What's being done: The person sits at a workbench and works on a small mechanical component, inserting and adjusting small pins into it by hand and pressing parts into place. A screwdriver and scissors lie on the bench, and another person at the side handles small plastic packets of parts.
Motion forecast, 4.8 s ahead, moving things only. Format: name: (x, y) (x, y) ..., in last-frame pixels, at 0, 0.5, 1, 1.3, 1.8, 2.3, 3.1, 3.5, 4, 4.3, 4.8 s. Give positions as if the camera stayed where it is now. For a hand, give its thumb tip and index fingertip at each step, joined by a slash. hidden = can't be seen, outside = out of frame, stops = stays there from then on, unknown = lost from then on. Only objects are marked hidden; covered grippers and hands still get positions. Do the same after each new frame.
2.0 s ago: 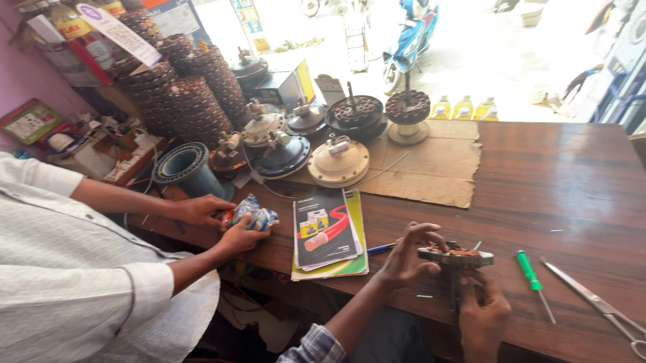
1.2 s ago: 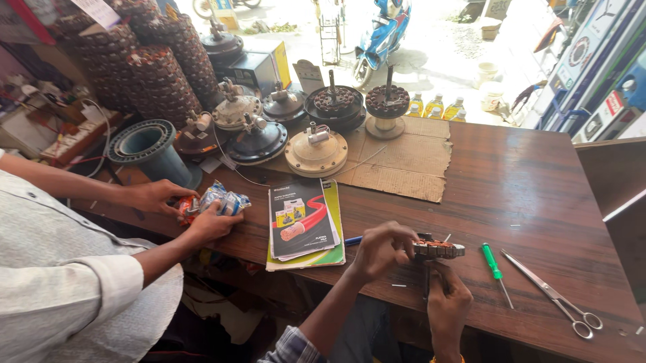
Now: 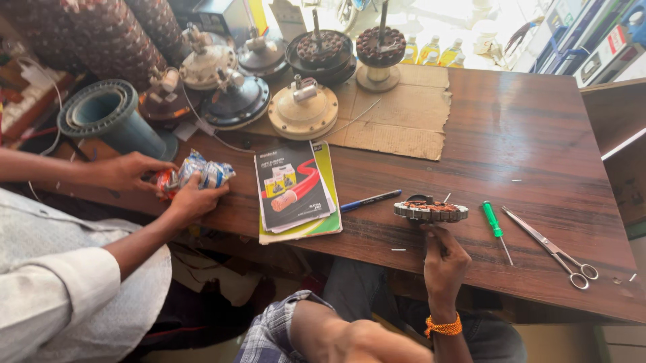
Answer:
copper-wound fan stator with shaft: (430, 211) (436, 211) (445, 211) (438, 205) (453, 207) (444, 212) (449, 221) (451, 219) (446, 221) (449, 222) (457, 228)
left hand: outside (427, 361)/(438, 362) outside (467, 254)/(503, 220) (451, 221)/(478, 187) (444, 224)/(450, 196) (452, 231)/(455, 206) (475, 205)/(464, 144) (456, 214)/(470, 161) (458, 238)/(468, 199) (464, 238)/(462, 217)
right hand: (431, 234)/(427, 225) (435, 233)/(431, 224) (444, 232)/(440, 223) (444, 234)/(454, 226) (446, 230)/(445, 220) (453, 242)/(454, 245) (475, 207)/(479, 210) (468, 191)/(482, 192) (439, 238)/(447, 245) (470, 254)/(477, 261) (489, 218)/(496, 222)

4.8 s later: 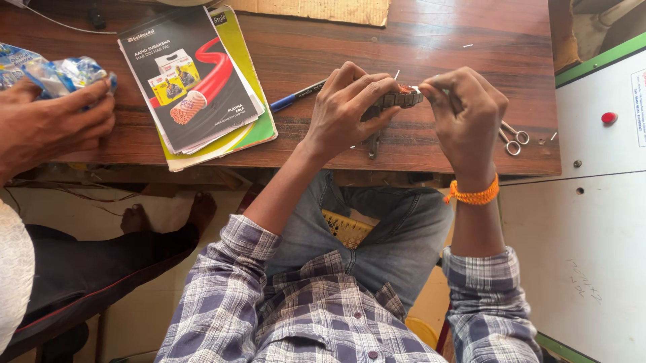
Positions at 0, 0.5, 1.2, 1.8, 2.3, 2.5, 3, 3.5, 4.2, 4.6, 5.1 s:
left hand: (396, 110)/(394, 84) (404, 114)/(392, 87) (391, 113)/(394, 89) (401, 114)/(399, 84) (408, 92)/(405, 5) (397, 101)/(406, 6) (394, 126)/(415, 82) (390, 116)/(400, 90) (395, 108)/(395, 68) (408, 95)/outside (381, 88)/(409, 26)
right hand: (424, 81)/(431, 85) (415, 127)/(416, 127) (414, 100)/(421, 99) (408, 73)/(411, 71) (413, 75)/(418, 73) (404, 104)/(408, 108) (398, 139)/(400, 145) (420, 98)/(425, 100) (400, 77)/(411, 76) (402, 66)/(416, 68) (371, 130)/(377, 138)

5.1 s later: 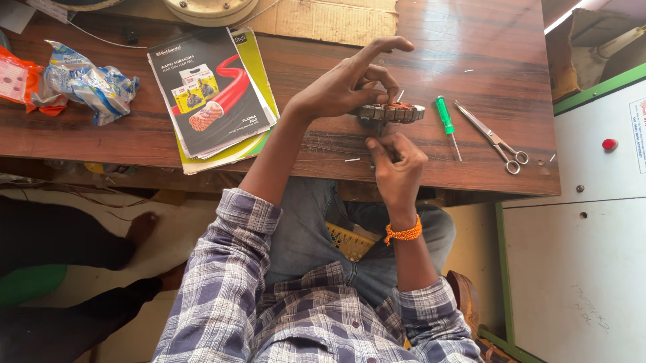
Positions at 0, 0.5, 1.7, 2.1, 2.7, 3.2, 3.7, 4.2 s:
left hand: (381, 99)/(407, 41) (387, 119)/(398, 80) (409, 102)/(390, 32) (394, 101)/(403, 17) (395, 130)/(406, 98) (397, 125)/(402, 101) (409, 95)/(402, 25) (388, 108)/(404, 33)
right hand: (371, 139)/(377, 147) (388, 142)/(381, 139) (404, 65)/(410, 64) (408, 101)/(414, 105) (414, 133)/(419, 141) (419, 99)/(422, 99) (404, 72)/(413, 70) (384, 136)/(391, 139)

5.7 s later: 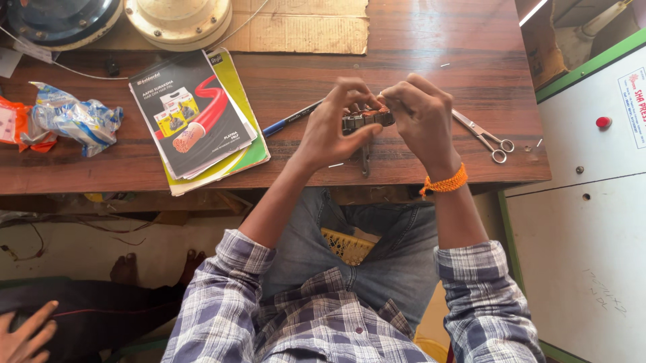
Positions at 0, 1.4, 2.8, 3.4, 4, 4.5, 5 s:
left hand: (382, 127)/(369, 86) (385, 128)/(381, 104) (363, 113)/(375, 77) (387, 130)/(381, 104) (386, 133)/(381, 103) (388, 108)/(373, 36) (373, 115)/(385, 77)
right hand: (386, 96)/(385, 94) (410, 121)/(416, 124) (368, 139)/(374, 146) (413, 124)/(420, 125) (386, 98)/(394, 100) (382, 87)/(392, 88) (373, 139)/(380, 147)

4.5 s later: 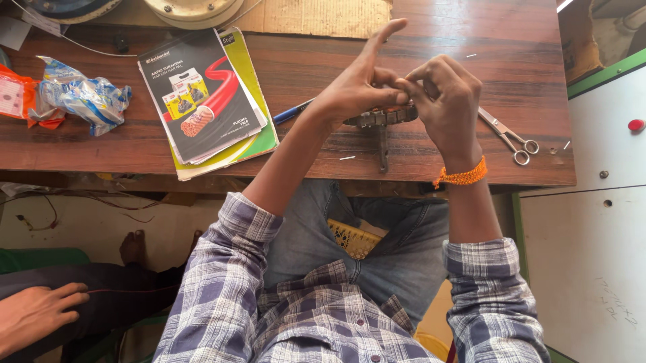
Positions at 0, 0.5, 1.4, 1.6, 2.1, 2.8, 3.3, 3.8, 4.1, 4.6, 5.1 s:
left hand: (407, 100)/(397, 20) (391, 106)/(406, 66) (405, 125)/(408, 98) (403, 125)/(404, 98) (404, 128)/(403, 102) (400, 110)/(379, 79) (388, 103)/(389, 26) (381, 121)/(378, 72) (401, 125)/(403, 95) (396, 129)/(395, 98) (396, 95)/(383, 30)
right hand: (402, 77)/(413, 78) (389, 131)/(395, 141) (421, 130)/(423, 137) (433, 120)/(439, 126) (410, 89)/(423, 95) (397, 77)/(410, 77) (392, 111)/(402, 116) (392, 138)/(394, 144) (431, 121)/(432, 123) (406, 101)/(411, 99) (392, 75)/(408, 73)

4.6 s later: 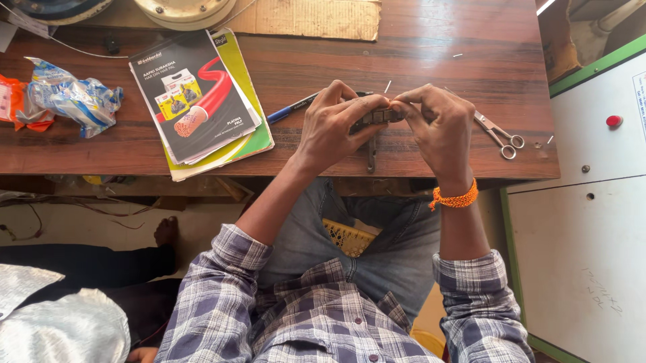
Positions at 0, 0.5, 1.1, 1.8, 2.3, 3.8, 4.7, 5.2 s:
left hand: (386, 128)/(384, 98) (385, 94)/(371, 32) (378, 109)/(385, 56) (386, 125)/(389, 100) (382, 102)/(367, 62) (386, 128)/(390, 101) (369, 110)/(371, 39) (383, 129)/(392, 102)
right hand: (395, 100)/(400, 98) (381, 76)/(397, 74) (373, 138)/(381, 147) (416, 100)/(424, 100) (384, 78)/(394, 76) (398, 94)/(408, 98) (375, 131)/(383, 135) (411, 125)/(415, 127)

